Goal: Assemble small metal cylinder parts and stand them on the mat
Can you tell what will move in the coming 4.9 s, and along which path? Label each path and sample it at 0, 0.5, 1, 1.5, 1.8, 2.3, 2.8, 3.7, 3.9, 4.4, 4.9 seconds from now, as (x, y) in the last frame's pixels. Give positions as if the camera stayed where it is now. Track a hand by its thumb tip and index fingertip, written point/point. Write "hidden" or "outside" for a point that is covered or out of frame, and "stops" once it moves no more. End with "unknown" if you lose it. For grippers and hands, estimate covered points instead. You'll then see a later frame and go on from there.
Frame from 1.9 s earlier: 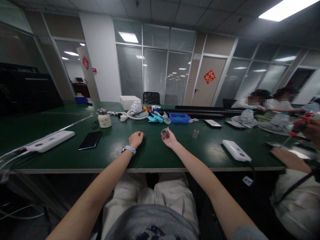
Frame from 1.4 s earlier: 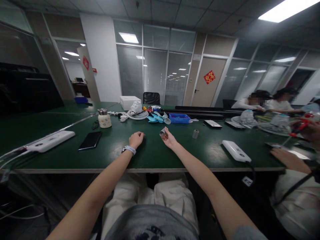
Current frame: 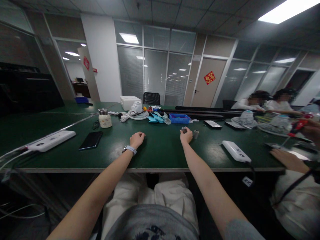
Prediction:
small metal cylinder: (196, 134) (196, 134) (196, 134) (196, 134) hidden hidden hidden (177, 127) (150, 135) stops
left hand: (144, 134)/(145, 136) (142, 133)/(143, 135) (140, 133)/(141, 134) (141, 133)/(141, 134) (141, 133)/(141, 134) (141, 133)/(141, 135) (141, 133)/(141, 135) (146, 132)/(145, 134) (148, 130)/(148, 132) (150, 132)/(151, 130) (146, 129)/(146, 133)
right hand: (182, 131)/(186, 127) (180, 127)/(184, 122) (141, 140)/(144, 137) (181, 127)/(180, 126) (189, 127)/(189, 128) (190, 128)/(189, 129) (195, 130)/(202, 128) (173, 126)/(177, 122) (147, 137)/(148, 132) stops

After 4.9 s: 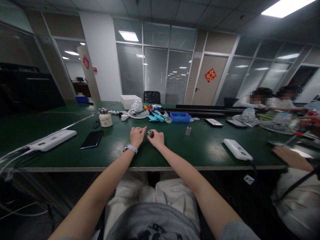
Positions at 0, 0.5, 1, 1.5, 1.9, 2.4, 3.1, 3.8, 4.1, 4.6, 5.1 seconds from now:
small metal cylinder: (150, 133) (152, 133) (160, 130) (160, 132) (163, 131) (161, 131) (158, 129) (195, 126) (199, 132) stops
left hand: (146, 128)/(146, 131) (147, 134)/(145, 135) (148, 136)/(146, 134) (141, 132)/(140, 133) (141, 132)/(140, 132) (143, 132)/(143, 132) (141, 132)/(142, 132) (141, 133)/(139, 130) stops
right hand: (147, 135)/(150, 132) (147, 137)/(152, 133) (159, 126)/(158, 129) (162, 127)/(161, 128) (165, 127)/(162, 128) (163, 126)/(161, 127) (156, 133)/(157, 126) (194, 126)/(198, 123) (197, 133)/(200, 130) (194, 127)/(198, 122) (143, 135)/(145, 134)

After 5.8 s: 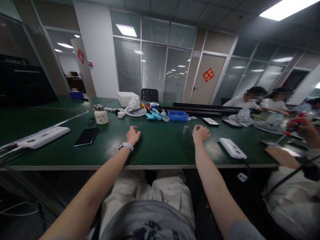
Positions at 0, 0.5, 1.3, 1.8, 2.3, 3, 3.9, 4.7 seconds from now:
small metal cylinder: (186, 130) (186, 130) (186, 130) (186, 129) (186, 128) (153, 130) (155, 131) (161, 131)
left hand: (139, 132)/(136, 128) (139, 132)/(136, 128) (139, 132)/(137, 128) (133, 124)/(130, 129) (136, 125)/(131, 129) (142, 125)/(141, 129) (144, 131)/(142, 131) (144, 131)/(142, 131)
right hand: (197, 126)/(197, 126) (198, 127)/(198, 129) (197, 128)/(198, 129) (188, 125)/(191, 120) (182, 130)/(188, 125) (150, 133)/(152, 129) (150, 134)/(153, 130) (163, 125)/(159, 128)

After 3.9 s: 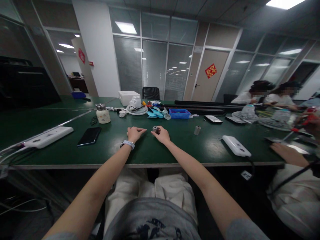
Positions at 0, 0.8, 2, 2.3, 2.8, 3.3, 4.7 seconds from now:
small metal cylinder: (156, 129) (162, 129) (185, 128) (191, 128) stops
small dark metal pin: hidden hidden (145, 133) (145, 133) (159, 124) hidden hidden
right hand: (152, 132)/(155, 128) (165, 124)/(161, 126) (182, 122)/(190, 116) (147, 133)/(148, 129) (157, 124)/(157, 124) (193, 123)/(193, 123) (194, 130)/(201, 129)

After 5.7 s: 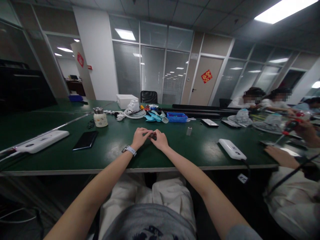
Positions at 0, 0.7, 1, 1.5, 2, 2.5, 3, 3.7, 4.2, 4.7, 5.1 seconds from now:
small metal cylinder: (154, 136) (155, 135) (155, 135) (159, 133) (165, 133) (170, 129) (197, 131) (194, 133) stops
left hand: (151, 132)/(151, 131) (145, 134)/(142, 135) (146, 135)/(143, 136) (135, 132)/(139, 133) stops
right hand: (150, 138)/(153, 135) (151, 137)/(155, 134) (150, 137)/(155, 134) (158, 130)/(158, 133) (167, 127)/(164, 131) (168, 126)/(173, 129) (195, 131)/(200, 130) (165, 131)/(166, 127) (141, 137)/(143, 137) (197, 128)/(197, 129) (196, 128)/(196, 129)

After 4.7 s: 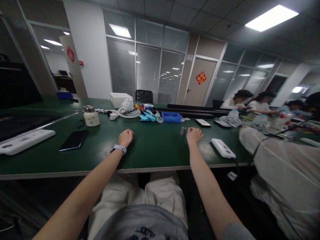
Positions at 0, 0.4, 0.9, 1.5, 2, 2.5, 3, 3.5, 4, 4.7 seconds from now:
small metal cylinder: (183, 131) (183, 131) (183, 131) (183, 129) (146, 132) (143, 133) (143, 134) (153, 131) (178, 127) hidden
left hand: (130, 132)/(134, 134) (130, 132)/(134, 134) (130, 132)/(134, 134) (131, 132)/(134, 135) (143, 131)/(143, 129) (137, 129)/(135, 129) (135, 132)/(133, 132) (127, 132)/(132, 135) stops
right hand: (191, 128)/(190, 128) (190, 128)/(190, 129) (190, 129)/(189, 129) (180, 127)/(184, 128) (141, 133)/(144, 132) (137, 137)/(141, 133) (140, 134)/(142, 132) (155, 126)/(151, 129) (175, 126)/(179, 125) (172, 127)/(176, 121)

